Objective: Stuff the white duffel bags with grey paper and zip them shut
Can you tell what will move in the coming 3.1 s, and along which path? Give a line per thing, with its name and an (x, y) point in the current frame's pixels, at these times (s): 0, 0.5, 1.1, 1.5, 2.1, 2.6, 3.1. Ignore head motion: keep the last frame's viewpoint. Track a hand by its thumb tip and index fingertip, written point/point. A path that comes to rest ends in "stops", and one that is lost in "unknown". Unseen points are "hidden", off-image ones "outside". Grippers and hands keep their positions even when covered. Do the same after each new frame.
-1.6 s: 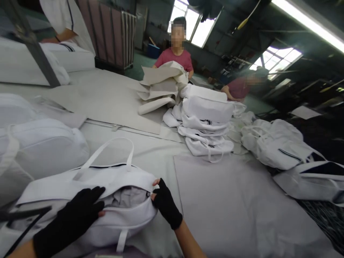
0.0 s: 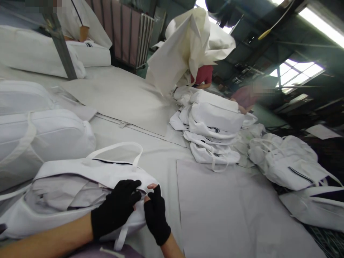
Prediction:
white duffel bag with green and navy stripes: (91, 197) (102, 196) (98, 194) (100, 200) (108, 201) (99, 204) (92, 195)
left hand: (132, 199)/(139, 194) (148, 200)/(149, 192) (148, 195)/(149, 192) (141, 193)/(140, 194) (100, 196)/(98, 197) (36, 209)/(49, 190) unknown
right hand: (148, 195)/(147, 186) (170, 202)/(169, 197) (163, 191)/(161, 190) (166, 189)/(165, 188) (166, 187)/(169, 185) unknown

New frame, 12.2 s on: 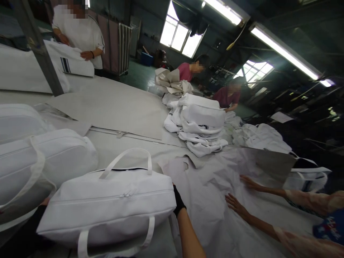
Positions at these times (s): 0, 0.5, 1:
white duffel bag with green and navy stripes: (110, 206) (116, 199) (139, 167)
right hand: (173, 182)/(166, 191) (188, 186)/(176, 187) (172, 169)/(176, 167)

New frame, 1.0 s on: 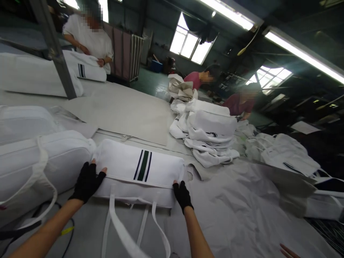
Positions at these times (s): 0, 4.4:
white duffel bag with green and navy stripes: (139, 174) (144, 187)
right hand: (173, 179)/(179, 177) (102, 189)/(105, 174)

